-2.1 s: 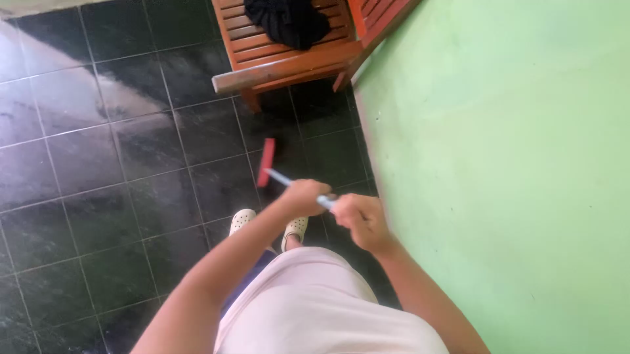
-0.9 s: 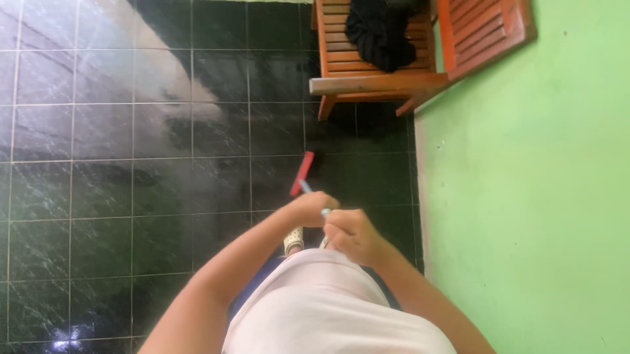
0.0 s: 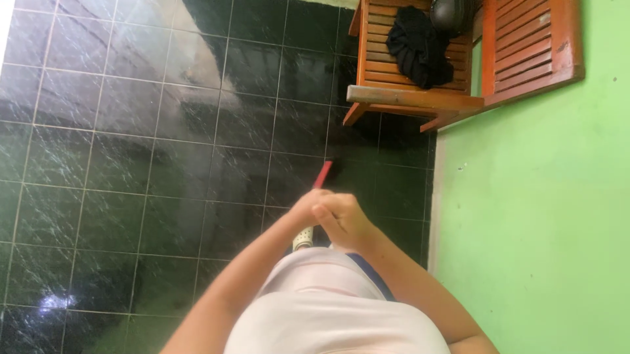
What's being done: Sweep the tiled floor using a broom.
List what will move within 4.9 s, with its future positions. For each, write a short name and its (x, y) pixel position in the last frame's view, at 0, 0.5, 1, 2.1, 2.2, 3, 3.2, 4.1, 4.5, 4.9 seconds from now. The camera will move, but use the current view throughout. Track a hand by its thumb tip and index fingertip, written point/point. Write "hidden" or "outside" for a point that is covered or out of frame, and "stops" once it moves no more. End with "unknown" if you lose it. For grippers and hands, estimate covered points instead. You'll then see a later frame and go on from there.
broom with red head: (322, 177) (271, 130) (359, 69) outside outside outside outside outside outside outside
left hand: (337, 211)/(337, 208) (318, 155)/(305, 159) (364, 96)/(360, 91) outside outside/(320, 3) outside outside/(321, 6) (296, 19)/(290, 21) outside outside
right hand: (317, 211)/(321, 219) (322, 171)/(324, 174) (350, 78)/(344, 89) outside outside outside outside outside outside outside

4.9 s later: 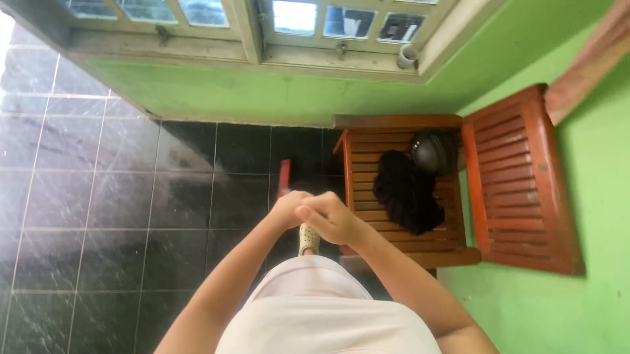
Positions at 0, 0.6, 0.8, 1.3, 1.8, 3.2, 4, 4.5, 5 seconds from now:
broom with red head: (285, 179) (308, 117) (277, 123) (138, 115) (229, 240) (185, 287) outside outside outside
left hand: (316, 211)/(314, 208) (351, 139)/(340, 151) (321, 146)/(314, 155) (209, 107)/(207, 121) (221, 185)/(233, 191) (194, 234)/(209, 238) (232, 328)/(249, 323) outside outside
right hand: (300, 212)/(308, 223) (335, 114)/(340, 132) (293, 138)/(310, 143) (188, 71)/(197, 86) (168, 148)/(194, 146) (260, 226)/(241, 216) outside/(257, 339) outside outside

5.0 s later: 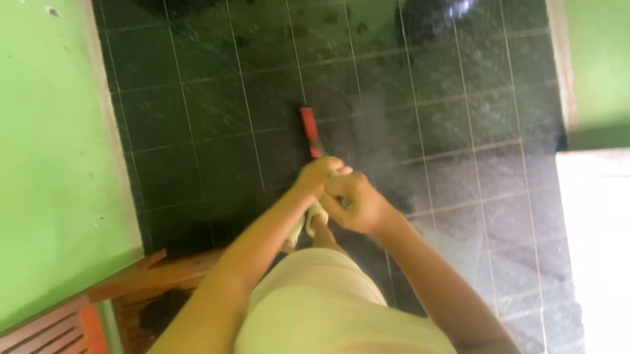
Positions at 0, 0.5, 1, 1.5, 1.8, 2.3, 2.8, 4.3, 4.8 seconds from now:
broom with red head: (315, 146) (253, 126) (317, 82) (215, 22) (117, 43) outside outside (230, 2) outside
left hand: (347, 169)/(331, 175) (318, 151)/(299, 160) (349, 115)/(340, 118) (292, 85)/(274, 93) (191, 85)/(180, 96) (241, 32)/(230, 40) (117, 44)/(102, 54) (288, 57)/(281, 56) outside
right hand: (318, 195)/(335, 206) (320, 175)/(351, 176) (333, 116)/(345, 126) (266, 84)/(298, 83) (146, 70)/(172, 75) (134, 16)/(143, 16) (44, 6)/(75, 10) outside/(278, 7) outside

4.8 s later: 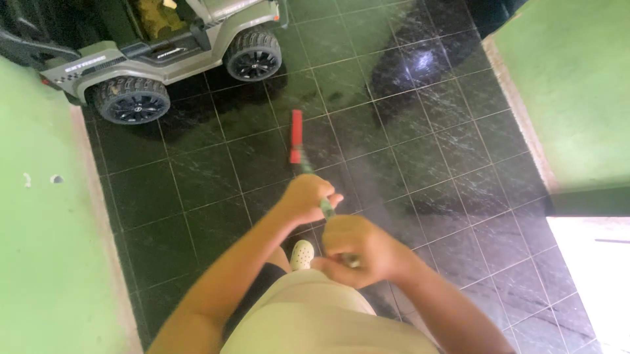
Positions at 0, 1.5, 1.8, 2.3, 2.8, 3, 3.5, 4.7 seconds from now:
broom with red head: (303, 160) (346, 145) (288, 147) (408, 214) (324, 117) (286, 99) (411, 81) outside
left hand: (339, 201)/(321, 203) (351, 204)/(337, 200) (315, 195)/(305, 195) (398, 247)/(384, 244) (344, 172)/(328, 172) (305, 153)/(293, 153) (395, 120)/(381, 119) (419, 65)/(400, 62)
right hand: (313, 263)/(341, 262) (312, 193)/(322, 205) (326, 197)/(323, 209) (362, 249)/(373, 262) (353, 188)/(366, 200) (313, 148)/(323, 159) (353, 91)/(366, 98) (421, 3)/(429, 12)

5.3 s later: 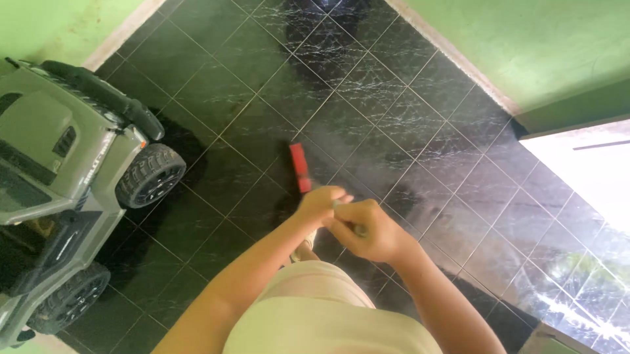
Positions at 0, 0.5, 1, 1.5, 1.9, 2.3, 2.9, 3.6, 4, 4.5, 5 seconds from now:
broom with red head: (304, 178) (248, 93) (217, 60) outside (177, 26) (335, 31) outside outside outside outside outside
left hand: (347, 202)/(333, 205) (304, 144)/(288, 150) (262, 103)/(252, 112) (243, 54)/(224, 59) (221, 81)/(208, 87) (326, 71)/(316, 74) (317, 52)/(305, 55) outside outside outside outside
right hand: (324, 222)/(337, 230) (280, 190)/(314, 182) (213, 85)/(227, 96) (140, 30)/(180, 34) (174, 52)/(196, 61) (244, 45)/(257, 52) (316, 10)/(328, 24) outside outside outside outside

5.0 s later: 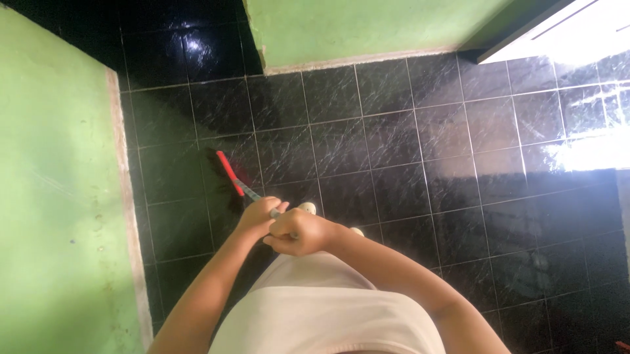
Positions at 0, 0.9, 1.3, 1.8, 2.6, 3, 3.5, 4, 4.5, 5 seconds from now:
broom with red head: (247, 190) (255, 175) (369, 150) (333, 119) (472, 62) (380, 58) (487, 8) (426, 15) outside (499, 45)
left hand: (288, 203)/(275, 212) (303, 195)/(289, 203) (375, 185)/(365, 188) (373, 153)/(358, 160) (470, 114)/(453, 121) (402, 108)/(390, 113) (477, 62)/(461, 65) (435, 75)/(419, 77) (507, 65)/(492, 62) (495, 111)/(478, 106)
right hand: (273, 242)/(298, 238) (293, 224)/(319, 223) (333, 218)/(352, 222) (392, 169)/(414, 173) (508, 122)/(524, 124) (432, 104)/(443, 109) (479, 39)/(502, 48) (461, 27)/(466, 45) (523, 14)/(531, 29) (545, 60)/(538, 84)

